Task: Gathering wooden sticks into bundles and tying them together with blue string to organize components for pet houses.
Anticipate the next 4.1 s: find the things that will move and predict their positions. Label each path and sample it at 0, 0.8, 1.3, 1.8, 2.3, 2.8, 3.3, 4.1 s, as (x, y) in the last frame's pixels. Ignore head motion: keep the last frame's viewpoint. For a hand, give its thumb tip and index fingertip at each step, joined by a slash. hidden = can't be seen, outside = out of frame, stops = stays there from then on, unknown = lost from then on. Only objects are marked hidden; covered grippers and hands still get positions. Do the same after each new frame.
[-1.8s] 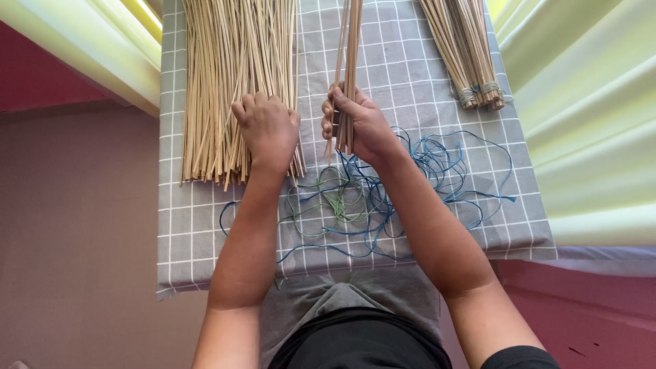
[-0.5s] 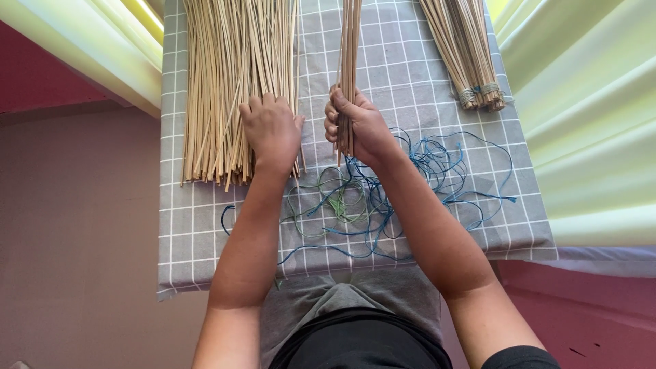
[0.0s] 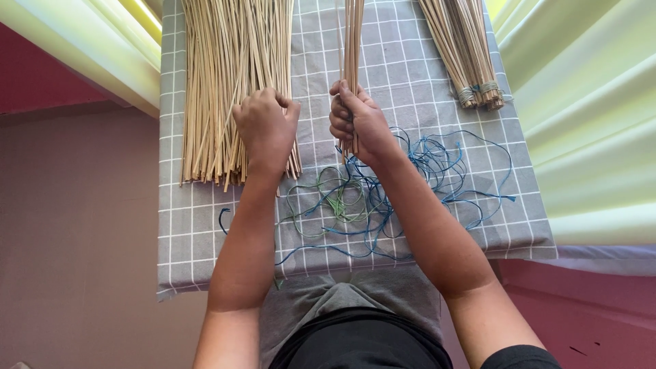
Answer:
bunch of wooden sticks: (352, 74) (360, 75) (356, 74) (353, 76) (330, 78) (345, 78) stops
left hand: (288, 103)/(282, 108) (280, 95)/(272, 98) (281, 113)/(267, 112) (282, 88)/(281, 96) (308, 83)/(313, 87) (227, 94)/(223, 91) (234, 112)/(225, 118) (207, 99)/(205, 108)
right hand: (347, 83)/(336, 90) (352, 77)/(344, 90) (349, 83)/(341, 94) (347, 84)/(334, 92) (319, 100)/(319, 106) (337, 89)/(332, 98) stops

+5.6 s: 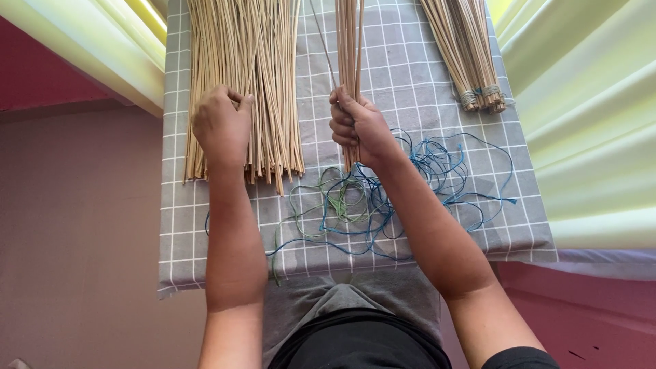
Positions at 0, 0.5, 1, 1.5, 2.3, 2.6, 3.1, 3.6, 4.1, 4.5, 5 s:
bunch of wooden sticks: (351, 80) (352, 79) (336, 83) (343, 83) (352, 82) (354, 82) (356, 82) (339, 83) (359, 82) stops
thin wooden stick: hidden (220, 72) (307, 83) hidden hidden hidden hidden hidden hidden hidden hidden
left hand: (250, 100)/(237, 106) (220, 67)/(224, 77) (305, 78)/(303, 81) (297, 105)/(295, 103) (295, 113)/(283, 115) (292, 112)/(279, 113) (295, 92)/(290, 98) (328, 94)/(323, 91) (310, 115)/(295, 115) (303, 119)/(292, 116) (296, 99)/(291, 105)
right hand: (346, 87)/(335, 99) (347, 86)/(335, 98) (325, 97)/(327, 110) (335, 92)/(331, 104) (343, 89)/(338, 98) (345, 88)/(339, 99) (350, 84)/(336, 91) (339, 94)/(326, 103) (353, 84)/(344, 95) (353, 85)/(344, 97) (360, 80)/(348, 90)

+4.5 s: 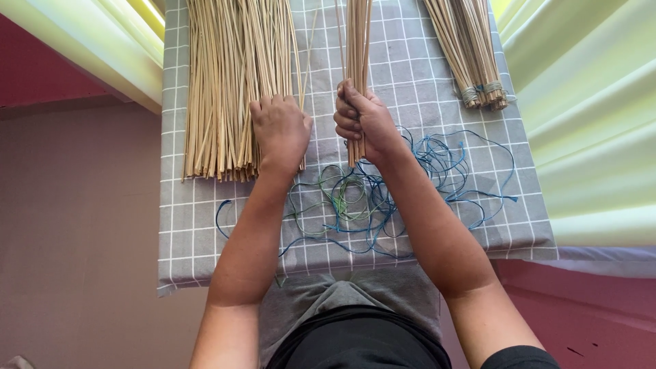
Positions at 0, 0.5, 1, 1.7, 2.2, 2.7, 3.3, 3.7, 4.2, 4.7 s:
pair of thin wooden sticks: hidden (294, 82) (329, 79) (344, 79) (341, 79) hidden hidden hidden hidden hidden
left hand: (302, 116)/(290, 113) (294, 95)/(290, 101) (323, 87)/(330, 92) (283, 83)/(281, 88) (279, 104)/(268, 102) (283, 87)/(277, 93) (296, 104)/(283, 107) (294, 98)/(281, 106) (266, 95)/(257, 100) (253, 63)/(253, 67)
right hand: (352, 81)/(343, 93) (359, 76)/(347, 86) (350, 79)/(338, 82) (347, 79)/(338, 83) (346, 82)/(336, 88) (350, 80)/(337, 85) (353, 77)/(340, 80) (354, 78)/(340, 79) (354, 79)/(340, 79) (342, 86)/(334, 92)

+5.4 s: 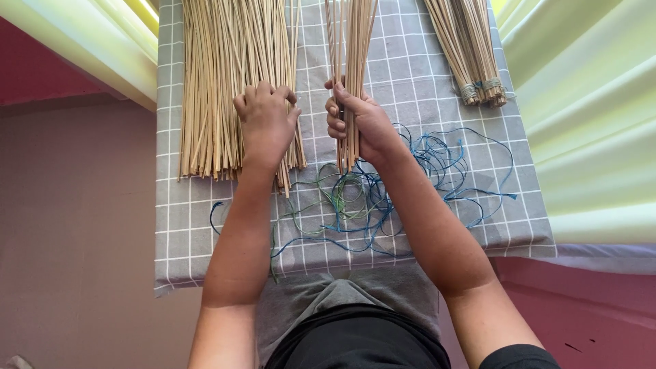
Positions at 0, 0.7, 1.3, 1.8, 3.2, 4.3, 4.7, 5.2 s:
bunch of wooden sticks: (354, 80) (353, 81) (355, 80) (356, 80) (354, 81) (332, 89) (345, 85) (344, 83)
thin wooden stick: hidden hidden hidden hidden hidden (296, 81) (324, 80) (324, 79)
left hand: (298, 112)/(290, 105) (284, 107)/(273, 109) (270, 86)/(270, 92) (282, 74)/(284, 79) (284, 106)/(274, 105) (288, 73)/(290, 70) (281, 103)/(280, 98) (285, 103)/(275, 102)
right hand: (341, 84)/(329, 83) (341, 84)/(329, 84) (344, 81)/(331, 81) (351, 79)/(335, 83) (342, 82)/(335, 89) (322, 106)/(315, 109) (335, 88)/(325, 94) (334, 89)/(323, 93)

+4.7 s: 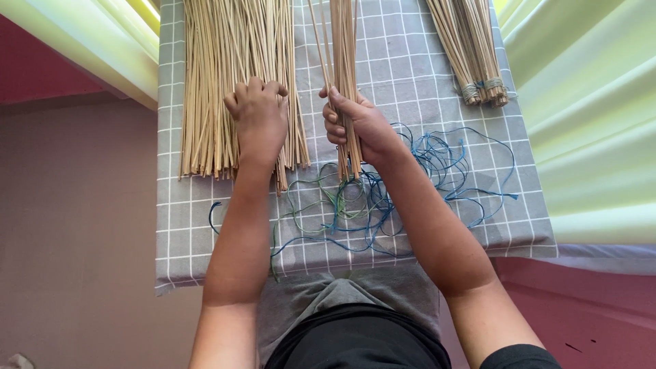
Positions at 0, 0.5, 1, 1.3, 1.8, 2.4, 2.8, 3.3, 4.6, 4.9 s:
left hand: (281, 103)/(280, 97) (286, 103)/(276, 101) (277, 99)/(266, 100) (273, 82)/(272, 93) (329, 84)/(330, 89) (291, 107)/(279, 111) (281, 90)/(276, 96) (321, 86)/(323, 86) (269, 97)/(262, 100) (264, 88)/(259, 91)

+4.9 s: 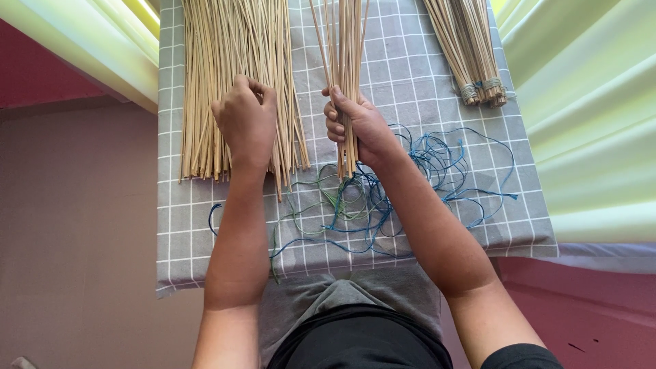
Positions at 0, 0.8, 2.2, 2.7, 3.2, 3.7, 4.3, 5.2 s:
bunch of wooden sticks: (347, 84) (326, 89) (349, 87) stops
thin wooden stick: hidden hidden hidden hidden (250, 101) (251, 104) (259, 101) (329, 93)
left hand: (263, 89)/(258, 92) (294, 77)/(295, 75) (261, 103)/(255, 112) (255, 104)/(253, 118) (251, 107)/(248, 125) (251, 114)/(250, 132) (264, 89)/(268, 115) (246, 91)/(237, 100)
right hand: (339, 86)/(327, 91) (314, 112)/(322, 122) (339, 86)/(328, 91) (341, 84)/(327, 89) (341, 84)/(326, 89) (340, 86)/(325, 90) (342, 85)/(324, 91) (329, 93)/(327, 101)

